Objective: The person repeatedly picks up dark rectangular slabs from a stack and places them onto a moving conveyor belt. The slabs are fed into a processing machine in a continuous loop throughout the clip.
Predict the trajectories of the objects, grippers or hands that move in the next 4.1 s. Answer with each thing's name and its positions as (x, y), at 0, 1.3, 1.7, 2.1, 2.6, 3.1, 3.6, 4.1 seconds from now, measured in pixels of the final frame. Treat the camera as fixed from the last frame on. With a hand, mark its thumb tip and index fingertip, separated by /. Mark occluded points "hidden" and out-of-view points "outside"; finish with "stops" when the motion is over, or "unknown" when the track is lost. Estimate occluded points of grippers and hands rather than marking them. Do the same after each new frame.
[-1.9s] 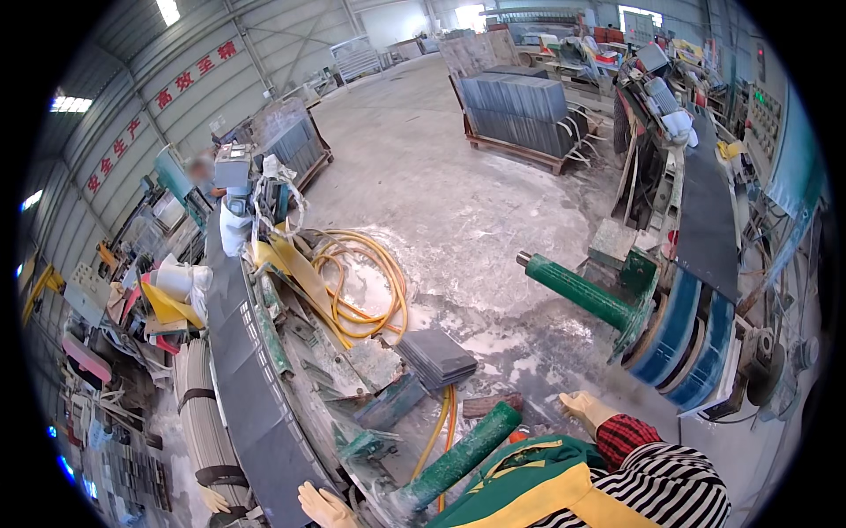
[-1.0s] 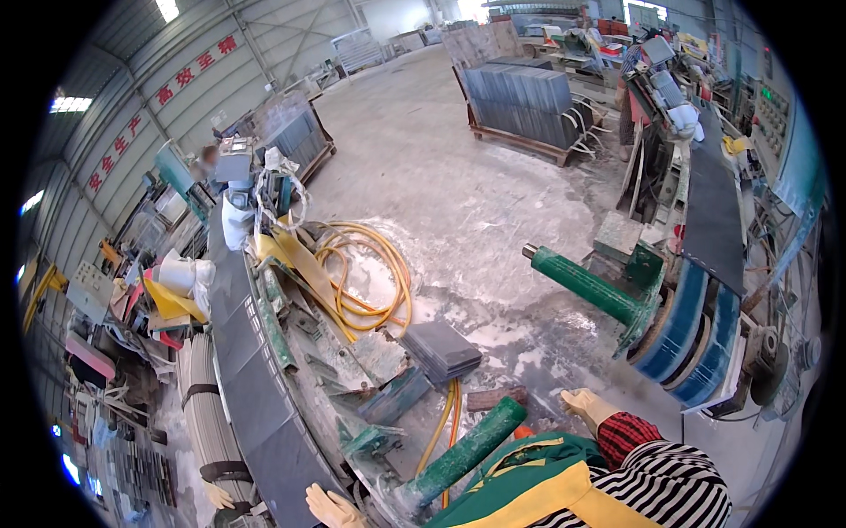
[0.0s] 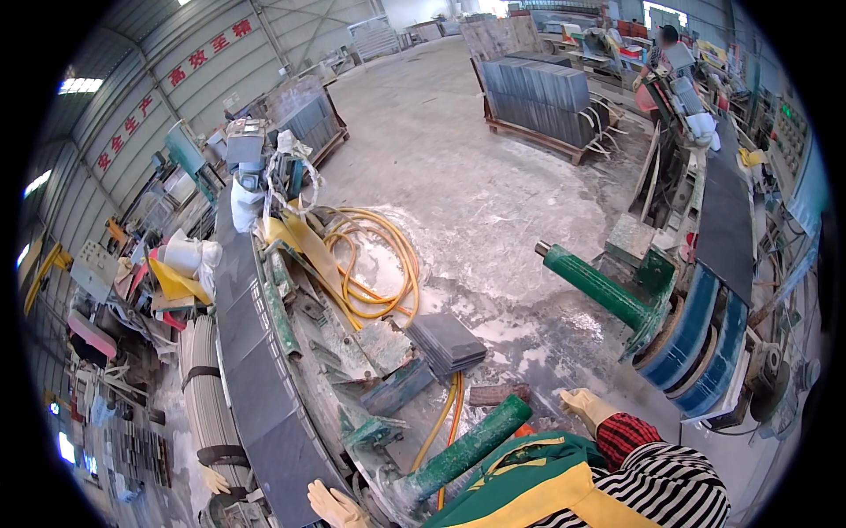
dark rectangular stone slab: (292, 465) (287, 485) (261, 488) (266, 486) (345, 421) (700, 304) (739, 297) (732, 286)
left hand: (332, 492)/(318, 484) outside/(325, 519) (287, 524)/(291, 510) (286, 516)/(284, 499) (360, 455)/(377, 437) (614, 321)/(604, 325) (695, 293)/(687, 293) (683, 295)/(678, 309)
right hand: (560, 391)/(559, 406) (559, 376)/(559, 385) (569, 363)/(570, 371) (544, 369)/(545, 371) (465, 386)/(440, 389) (689, 361)/(676, 360) (719, 360)/(716, 359) (715, 347)/(717, 346)

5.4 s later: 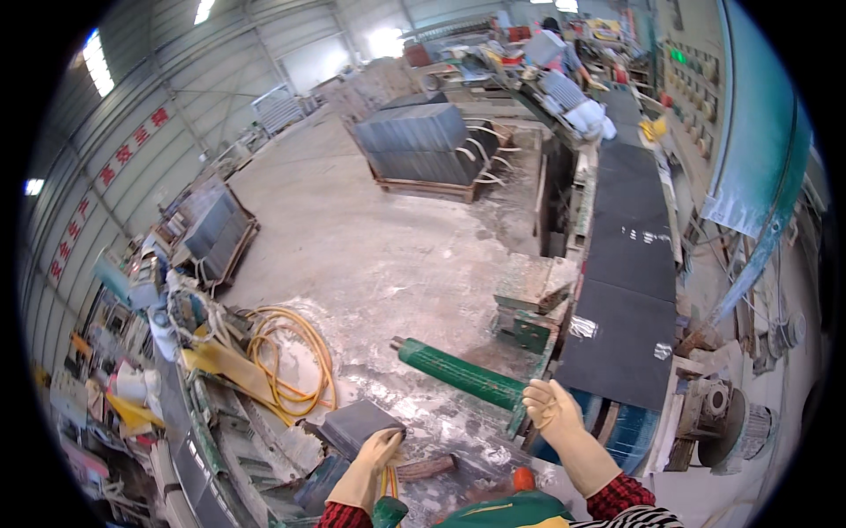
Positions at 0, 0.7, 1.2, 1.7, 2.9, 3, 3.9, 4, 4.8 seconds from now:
left hand: (398, 435)/(400, 433) outside outside outside outside stops
right hand: (555, 381)/(533, 384) (452, 434)/(447, 437) (486, 430)/(481, 432) (465, 416)/(465, 410) (447, 410)/(446, 417) (448, 410)/(446, 418) (430, 412)/(431, 419) stops

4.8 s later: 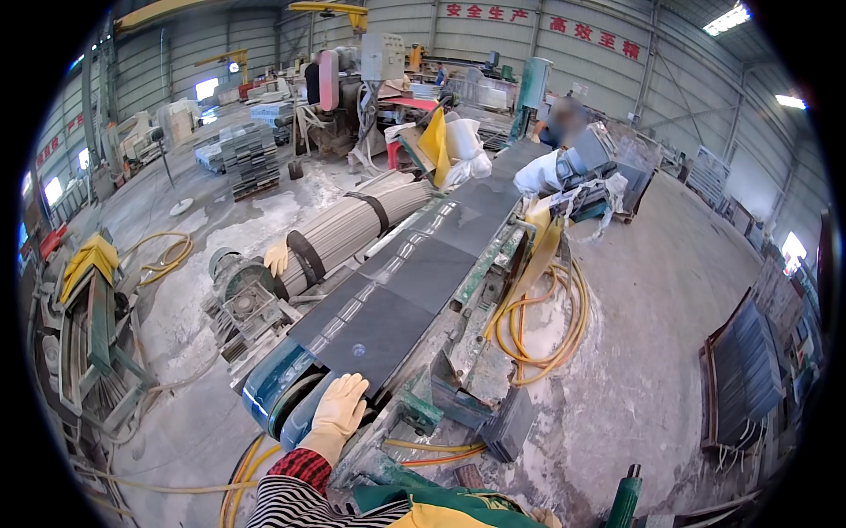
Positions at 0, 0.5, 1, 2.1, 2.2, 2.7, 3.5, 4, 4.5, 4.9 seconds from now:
dark rectangular stone slab: (361, 330) (361, 330) (361, 330) (361, 330) (361, 330) (361, 330) (361, 330) (361, 330) (343, 356) (348, 357)
right hand: (552, 498)/(541, 497) (550, 499)/(540, 498) (551, 500)/(540, 499) (549, 501)/(539, 500) (548, 500)/(538, 499) (536, 499)/(526, 498) (531, 511)/(522, 509) (533, 519)/(524, 517) outside outside

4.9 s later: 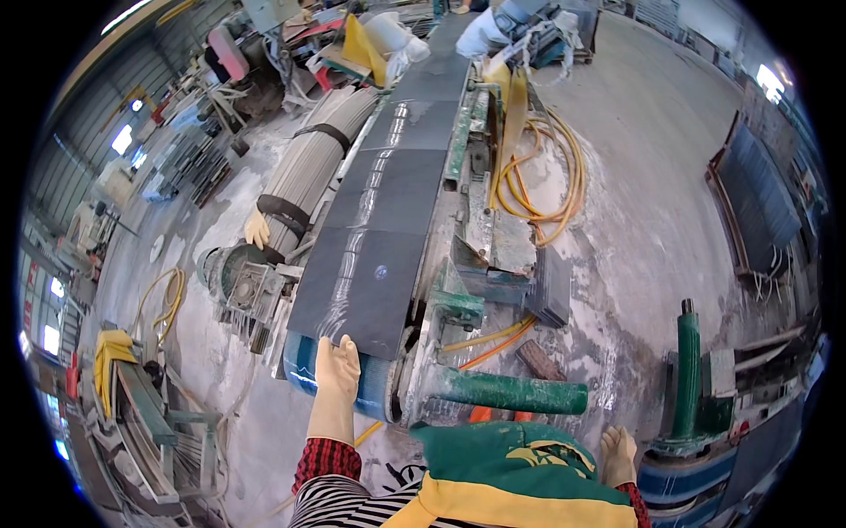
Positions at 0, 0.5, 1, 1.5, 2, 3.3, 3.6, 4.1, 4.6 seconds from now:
dark rectangular stone slab: (360, 288) (356, 283) (357, 297) (711, 416) (734, 514) (736, 489) (733, 485) (739, 479) (739, 479)
left hand: (324, 339)/(337, 337) (311, 314)/(326, 302) (299, 338)/(313, 312) (577, 378)/(590, 365) (702, 463)/(700, 456) (713, 449)/(705, 452) (707, 445)/(700, 445) (689, 396)/(681, 394) (566, 303)/(562, 293)
right hand: (626, 428)/(619, 426) (632, 441)/(629, 439) (652, 409)/(647, 405) (662, 412)/(646, 394) outside/(669, 522) (684, 504)/(683, 502) (689, 503)/(686, 497) (694, 511)/(699, 501) (716, 408)/(714, 394)

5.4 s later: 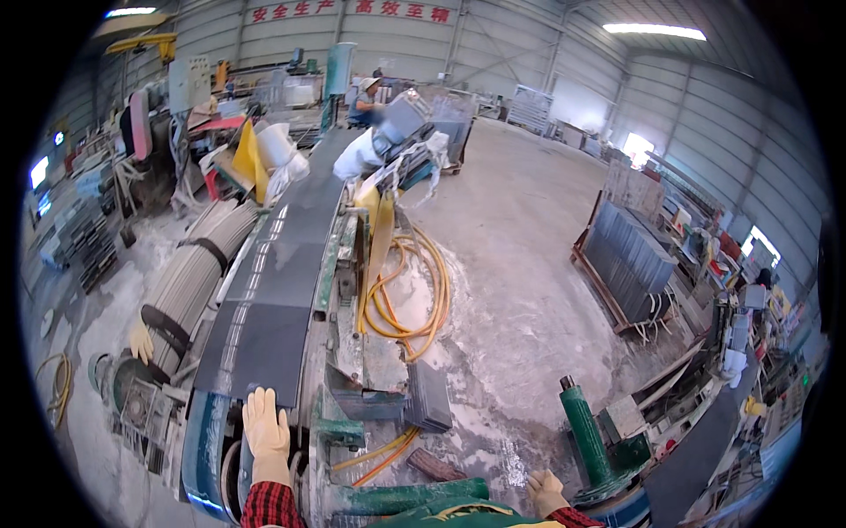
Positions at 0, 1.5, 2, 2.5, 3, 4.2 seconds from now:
left hand: (282, 413)/(269, 392) (291, 425)/(288, 406) unknown
right hand: (548, 473)/(540, 471) (526, 441)/(517, 444) (511, 447)/(507, 451) (510, 453)/(514, 457) stops

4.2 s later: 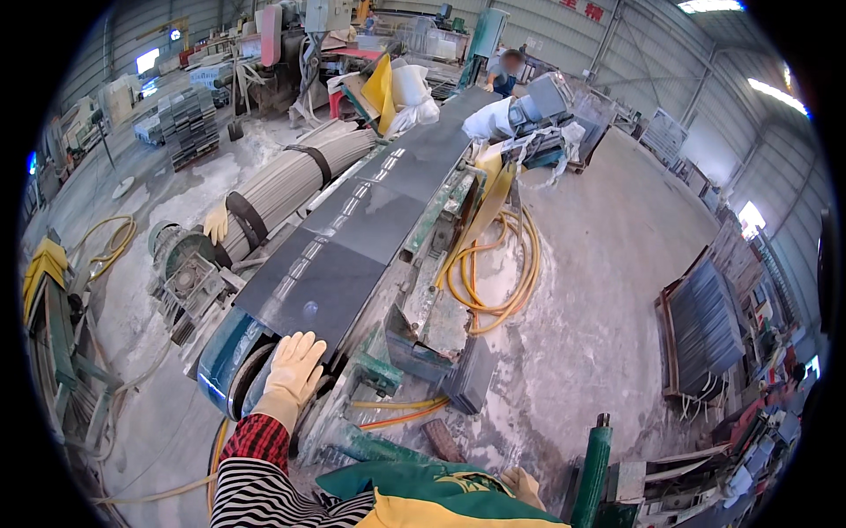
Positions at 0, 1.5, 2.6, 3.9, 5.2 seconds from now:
left hand: (319, 368)/(322, 345) (313, 380)/(315, 356) (309, 388)/(309, 365) (303, 400)/(303, 375) (354, 310)/(347, 288)
right hand: (515, 468)/(520, 476) (514, 492)/(504, 489) (512, 484)/(507, 491) (516, 487)/(504, 484) (532, 519)/(527, 525)

